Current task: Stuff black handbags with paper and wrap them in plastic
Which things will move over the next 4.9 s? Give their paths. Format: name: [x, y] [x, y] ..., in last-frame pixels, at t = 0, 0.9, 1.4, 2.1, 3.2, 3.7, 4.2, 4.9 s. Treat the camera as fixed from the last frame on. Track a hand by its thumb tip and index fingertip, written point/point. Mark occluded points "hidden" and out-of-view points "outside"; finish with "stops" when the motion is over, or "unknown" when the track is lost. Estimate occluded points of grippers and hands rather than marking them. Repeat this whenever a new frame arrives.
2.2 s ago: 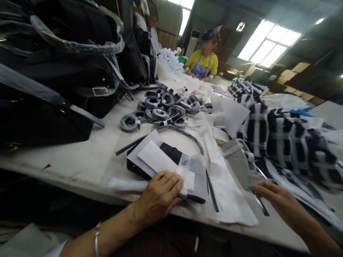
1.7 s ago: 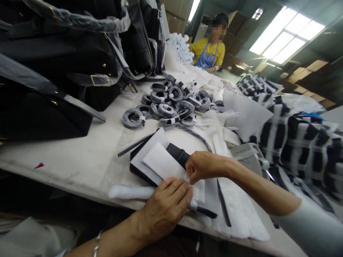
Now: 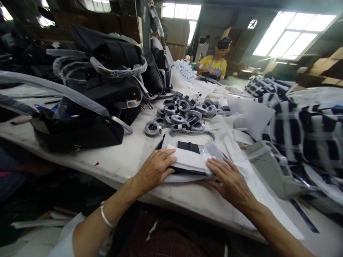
flat black handbag with white padding: [188, 157] [186, 156] [188, 159] [188, 160] [192, 163] [192, 161] stops
left hand: [172, 170]/[177, 161] [166, 173]/[174, 165] [164, 171]/[173, 163] [169, 161]/[161, 152] [168, 173]/[161, 151] [168, 168]/[160, 152] [173, 172]/[183, 161] [162, 170]/[175, 165]
right hand: [210, 177]/[206, 164] [177, 170]/[174, 163] [176, 176]/[173, 164] [174, 180]/[175, 166] [175, 177]/[177, 162] [177, 172]/[175, 163] [180, 168]/[178, 163] [175, 170]/[175, 167]

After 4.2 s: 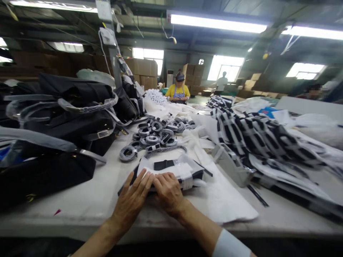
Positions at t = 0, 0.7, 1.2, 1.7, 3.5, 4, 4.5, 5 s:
flat black handbag with white padding: [163, 173] [163, 176] [161, 174] [162, 173] [159, 164] [151, 154] [157, 178] [157, 177]
clear plastic strip: hidden hidden [212, 194] [210, 200] hidden [157, 189] [153, 213] [158, 154]
left hand: [147, 191]/[155, 178] [137, 193]/[149, 183] [139, 193]/[144, 179] [141, 193]/[145, 178] [126, 186]/[129, 173] [125, 181]/[124, 173] [139, 192]/[147, 183] [140, 194]/[149, 184]
right hand: [154, 186]/[152, 181] [149, 189]/[149, 186] [222, 191]/[220, 194] [219, 195]/[218, 192] unknown

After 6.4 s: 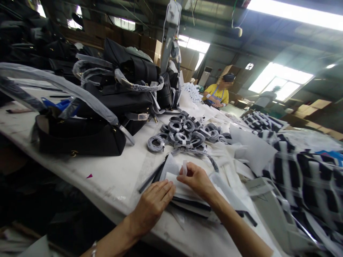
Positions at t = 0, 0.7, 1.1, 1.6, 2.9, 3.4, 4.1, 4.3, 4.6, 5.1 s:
flat black handbag with white padding: [190, 190] [191, 189] [191, 189] [201, 186] [199, 180] [196, 187] [193, 188] [194, 187] [196, 190] [196, 191]
clear plastic strip: [184, 170] [175, 185] [176, 185] [178, 183] [181, 177] [177, 223] [173, 236] [173, 237] [172, 240] [172, 240]
left hand: [169, 197]/[177, 189] [168, 196]/[175, 188] [169, 195]/[178, 188] [171, 187]/[179, 178] [174, 183]/[181, 171] [173, 189]/[181, 181] [173, 202]/[180, 192] [173, 202]/[181, 193] [174, 206]/[180, 199] [174, 207]/[180, 201]
right hand: [179, 179]/[181, 176] [182, 194]/[177, 196] [184, 206]/[176, 205] [183, 217]/[189, 206] [188, 198]/[187, 196] [177, 221]/[182, 226] [181, 203]/[180, 200] [183, 201]/[181, 202] [182, 201]/[182, 205] outside/[171, 250]

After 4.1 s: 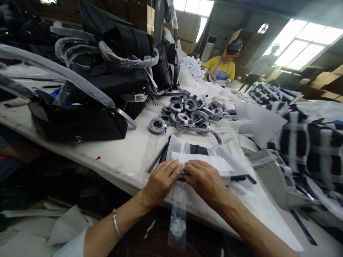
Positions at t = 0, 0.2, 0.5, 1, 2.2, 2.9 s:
clear plastic strip: [179, 200] [179, 201] [179, 204] [179, 204] [185, 157] [185, 157]
left hand: [177, 174]/[183, 166] [176, 174]/[184, 166] [178, 177]/[184, 172] [178, 178]/[183, 173] [181, 165]/[183, 167] [192, 176]/[194, 168]
right hand: [185, 174]/[184, 173] [186, 173]/[185, 174] [185, 173]/[186, 176] [187, 215]/[177, 210] [187, 157]/[189, 163] [188, 158]/[190, 160]

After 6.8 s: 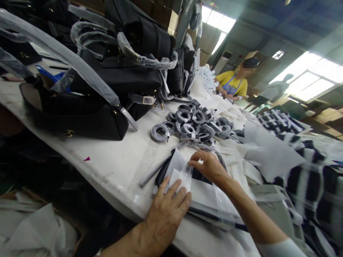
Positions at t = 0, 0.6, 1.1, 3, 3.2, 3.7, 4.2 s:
flat black handbag with white padding: [199, 191] [195, 199] [189, 189] hidden hidden hidden hidden
clear plastic strip: [186, 177] [187, 189] [186, 187] hidden hidden hidden hidden
large bunch of coiled straps: [191, 132] [191, 132] [191, 132] [194, 140] [194, 142] [233, 120] [243, 102]
left hand: [186, 207]/[192, 196] [189, 225]/[191, 214] [175, 150]/[185, 135] [188, 136]/[190, 119] [194, 138]/[196, 120] [235, 124]/[257, 95] [201, 110]/[201, 100]
right hand: [189, 160]/[191, 162] [196, 174]/[192, 176] [195, 176]/[194, 180] [203, 130]/[200, 133] [201, 127]/[196, 126] [246, 113]/[253, 101] [245, 122]/[243, 124]

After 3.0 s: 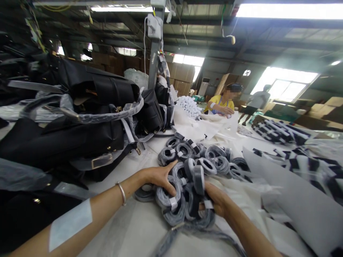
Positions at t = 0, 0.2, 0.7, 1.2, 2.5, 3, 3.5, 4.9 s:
large bunch of coiled straps: [185, 194] [184, 202] [225, 166] [229, 137] stops
bunch of coiled straps: [180, 148] [180, 148] [180, 148] [186, 148] [187, 150] [210, 169] [240, 143] [240, 143]
left hand: [172, 196]/[176, 161] [179, 205]/[182, 163] [228, 176]/[241, 136] [186, 148]/[185, 135] unknown
right hand: [192, 180]/[191, 182] [186, 180]/[184, 173] [238, 157]/[241, 135] [244, 158]/[243, 159] [187, 149]/[187, 148] [217, 160]/[211, 159] [269, 139]/[269, 141] [182, 147]/[180, 147]

